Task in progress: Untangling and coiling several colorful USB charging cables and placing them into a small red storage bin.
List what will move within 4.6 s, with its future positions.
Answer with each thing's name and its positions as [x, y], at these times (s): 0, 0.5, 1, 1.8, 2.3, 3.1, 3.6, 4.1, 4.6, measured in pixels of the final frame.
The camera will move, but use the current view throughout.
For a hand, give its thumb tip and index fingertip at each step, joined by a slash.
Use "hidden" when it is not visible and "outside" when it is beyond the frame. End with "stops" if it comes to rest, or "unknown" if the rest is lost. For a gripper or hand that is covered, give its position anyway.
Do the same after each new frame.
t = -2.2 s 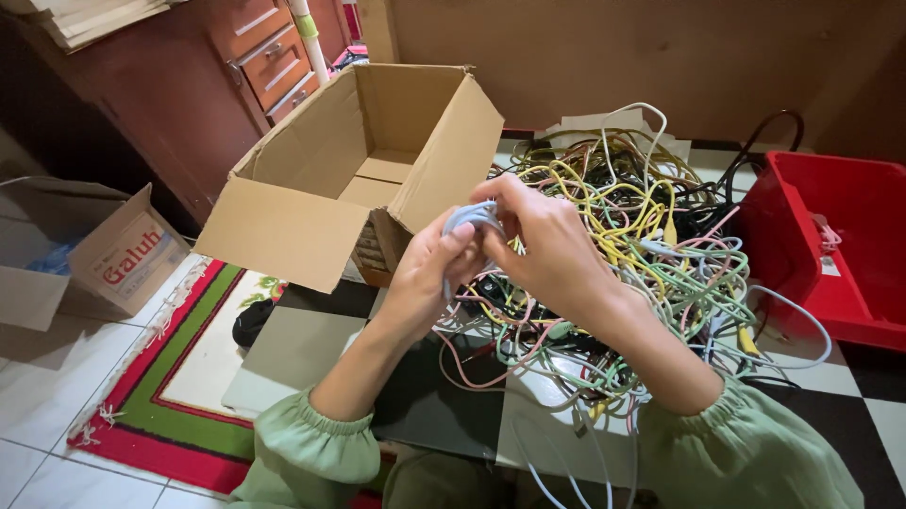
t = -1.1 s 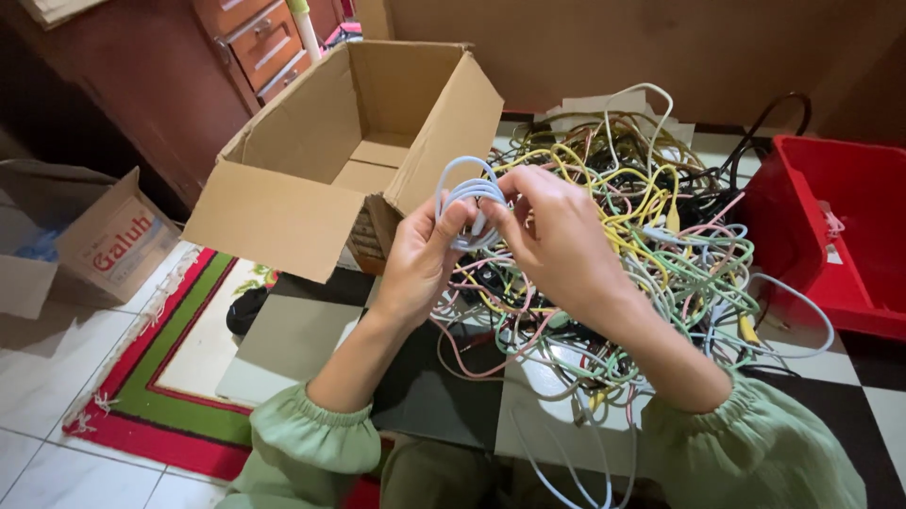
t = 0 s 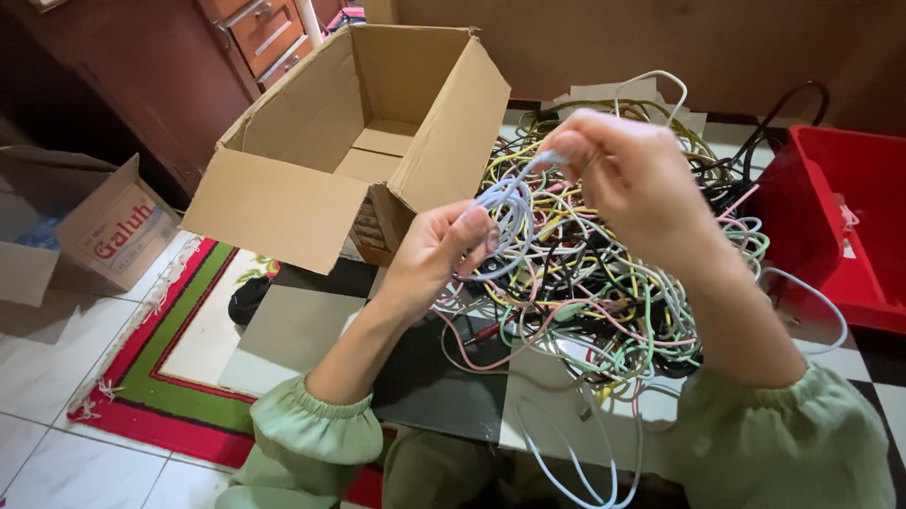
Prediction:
light blue USB cable: [510, 215] [490, 224] [480, 221] [498, 213] [510, 250] [873, 202] outside [829, 260] [836, 264]
left hand: [477, 211]/[492, 244] [441, 195]/[447, 244] [453, 199]/[471, 237] [462, 202]/[479, 234] [473, 210]/[483, 246] [714, 183]/[688, 220] [875, 152]/[843, 152] [905, 206]/outside [898, 215]/outside
right hand: [577, 149]/[553, 153] [525, 158]/[500, 156] [487, 231]/[490, 231] [516, 233]/[516, 205] [534, 279]/[499, 221] outside outside [829, 228]/[830, 228] [820, 239]/[820, 231]

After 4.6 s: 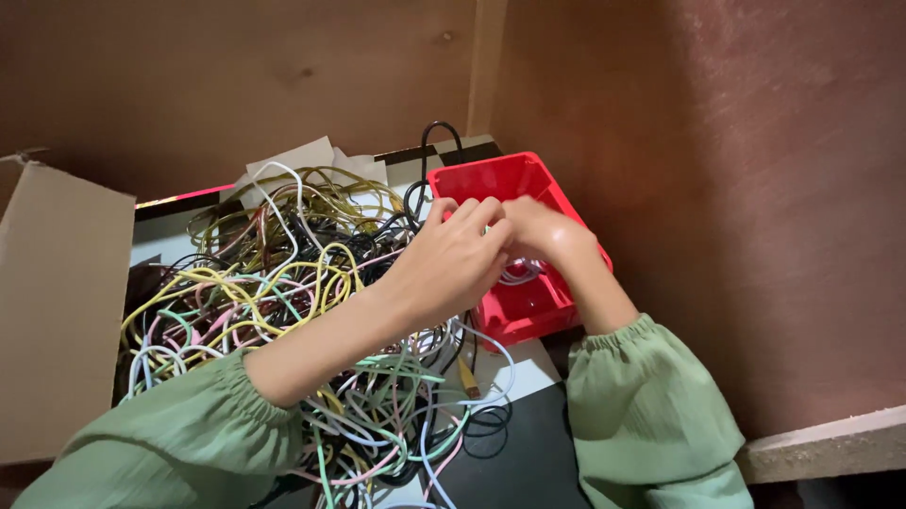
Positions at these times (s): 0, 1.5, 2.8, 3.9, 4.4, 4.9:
light blue USB cable: [521, 269] [467, 354] stops
mint green USB cable: hidden hidden [99, 467] [79, 444] outside outside
left hand: [503, 258]/[502, 239] [205, 431]/[161, 422] [118, 494]/[83, 463] outside outside [133, 496]/[132, 488]
right hand: [501, 252]/[502, 241] [253, 429]/[243, 409] [121, 480]/[124, 446] [230, 357]/[228, 300] [67, 424]/outside outside

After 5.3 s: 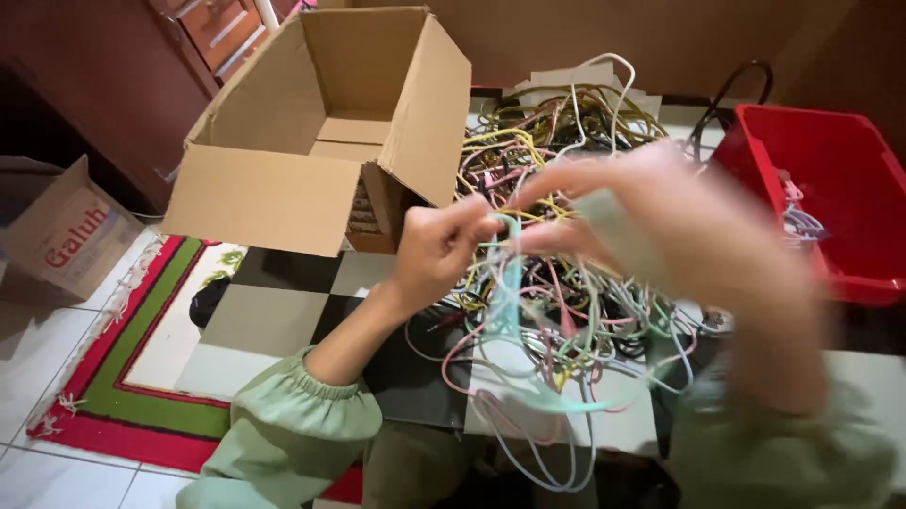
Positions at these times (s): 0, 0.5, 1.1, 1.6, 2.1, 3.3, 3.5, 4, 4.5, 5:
mint green USB cable: [510, 290] [567, 223] [571, 179] [498, 177] [533, 156] [500, 235] [458, 210] [476, 213] [498, 224] [471, 212]
left hand: [488, 219]/[481, 229] [477, 213]/[479, 219] [372, 150]/[383, 145] [467, 180]/[474, 189] [486, 239]/[473, 275] [478, 211]/[491, 163] [483, 230]/[489, 201] [489, 228]/[485, 234] [473, 231]/[491, 287] [454, 219]/[494, 269]
right hand: [530, 254]/[524, 219] [511, 198]/[525, 208] [723, 114]/[700, 118] [510, 171]/[494, 160] [604, 96]/[582, 123] [532, 262]/[475, 215] [539, 297]/[482, 226] [497, 216]/[516, 194] [504, 208]/[527, 182] [488, 174]/[519, 160]

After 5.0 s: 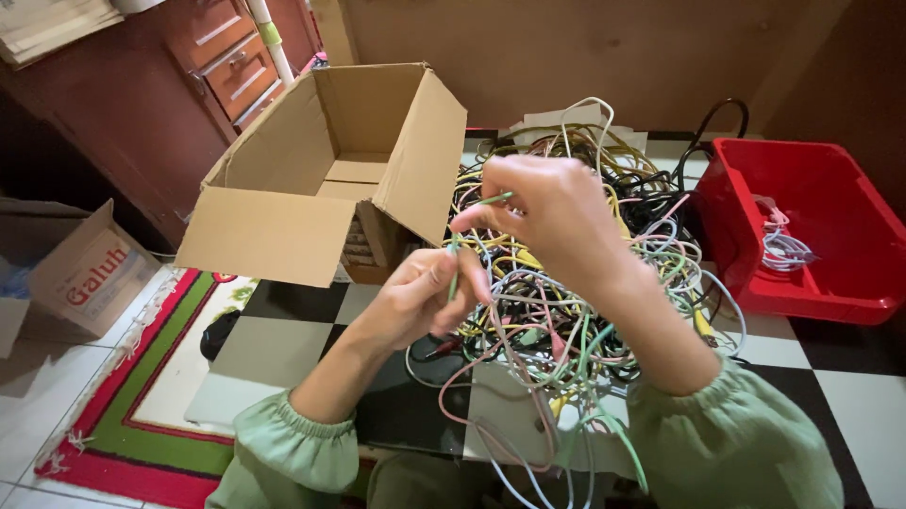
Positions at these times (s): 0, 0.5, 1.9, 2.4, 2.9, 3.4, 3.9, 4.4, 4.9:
mint green USB cable: [456, 247] [418, 252] [470, 295] [471, 292] [456, 263] [434, 257] [466, 270] [478, 288] [392, 238]
left hand: [440, 255]/[482, 300] [387, 211]/[437, 202] [481, 298]/[506, 312] [460, 279]/[452, 341] [441, 262]/[506, 291] [437, 228]/[469, 193] [470, 264]/[495, 277] [467, 297]/[438, 336] [349, 209]/[379, 188]
right hand: [470, 213]/[497, 199] [434, 317]/[469, 307] [495, 319]/[517, 316] [482, 228]/[539, 243] [505, 175]/[539, 203] [473, 301]/[494, 314] [476, 259]/[508, 270] [553, 121]/[589, 164] [501, 198]/[531, 229]

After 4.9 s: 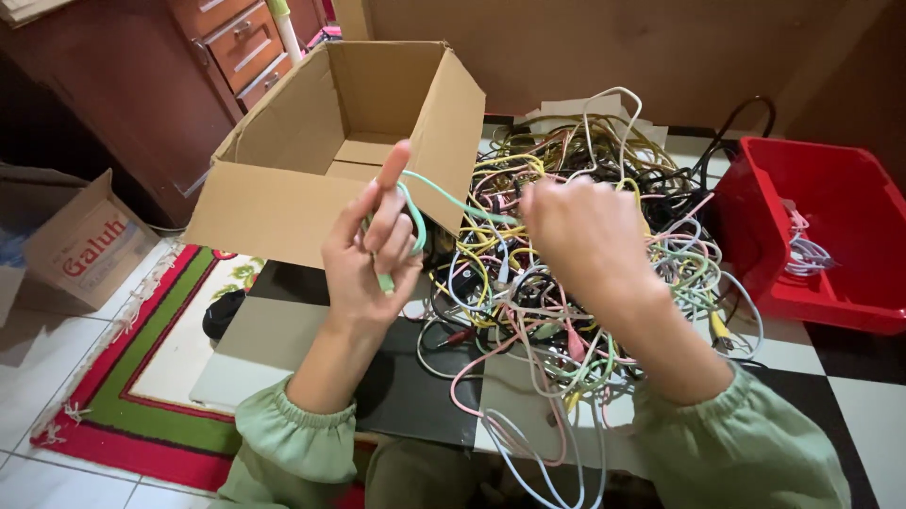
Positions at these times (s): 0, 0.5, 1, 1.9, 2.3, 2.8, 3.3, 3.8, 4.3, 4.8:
mint green USB cable: [411, 219] [433, 242] [500, 288] [428, 241] [430, 239] [433, 239] [442, 231] [444, 242] [445, 238] [451, 224]
left hand: [368, 185]/[402, 165] [449, 211]/[474, 164] [482, 274]/[514, 310] [416, 221]/[399, 268] [429, 221]/[416, 262] [447, 223]/[446, 260] [455, 217]/[474, 240] [433, 207]/[434, 234] [438, 215]/[454, 231] [443, 206]/[460, 224]
right hand: [526, 185]/[552, 220] [465, 312]/[501, 317] [509, 247]/[531, 236] [451, 237]/[443, 251] [458, 246]/[458, 251] [457, 251]/[467, 242] [476, 246]/[491, 227] [514, 271]/[488, 258] [455, 260]/[446, 211] [461, 232]/[455, 204]

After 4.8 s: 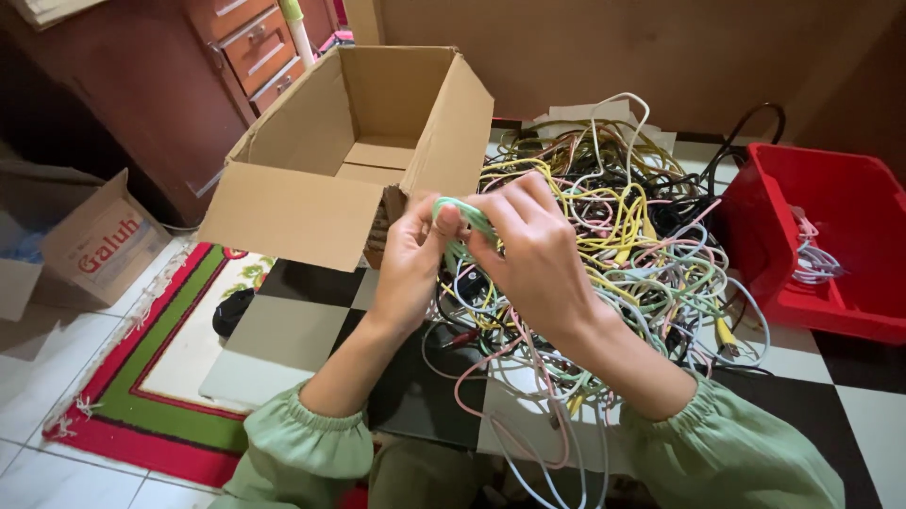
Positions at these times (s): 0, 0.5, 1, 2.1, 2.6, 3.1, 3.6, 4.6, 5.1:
mint green USB cable: [459, 223] [452, 214] [450, 220] [456, 234] [485, 236] [516, 215] [492, 220] [493, 204] [476, 211]
left hand: [451, 206]/[468, 223] [415, 200]/[458, 206] [413, 190]/[430, 231] [418, 197]/[440, 227] [460, 226]/[488, 219] [485, 231]/[501, 202] [484, 232]/[496, 217] [487, 252]/[506, 208] [483, 236]/[478, 230]
right hand: [469, 231]/[463, 204] [466, 226]/[474, 208] [453, 247]/[458, 229] [477, 282]/[482, 234] [495, 226]/[479, 192] [520, 193]/[513, 163] [497, 203]/[489, 169] [521, 193]/[531, 180] [507, 225]/[509, 203]

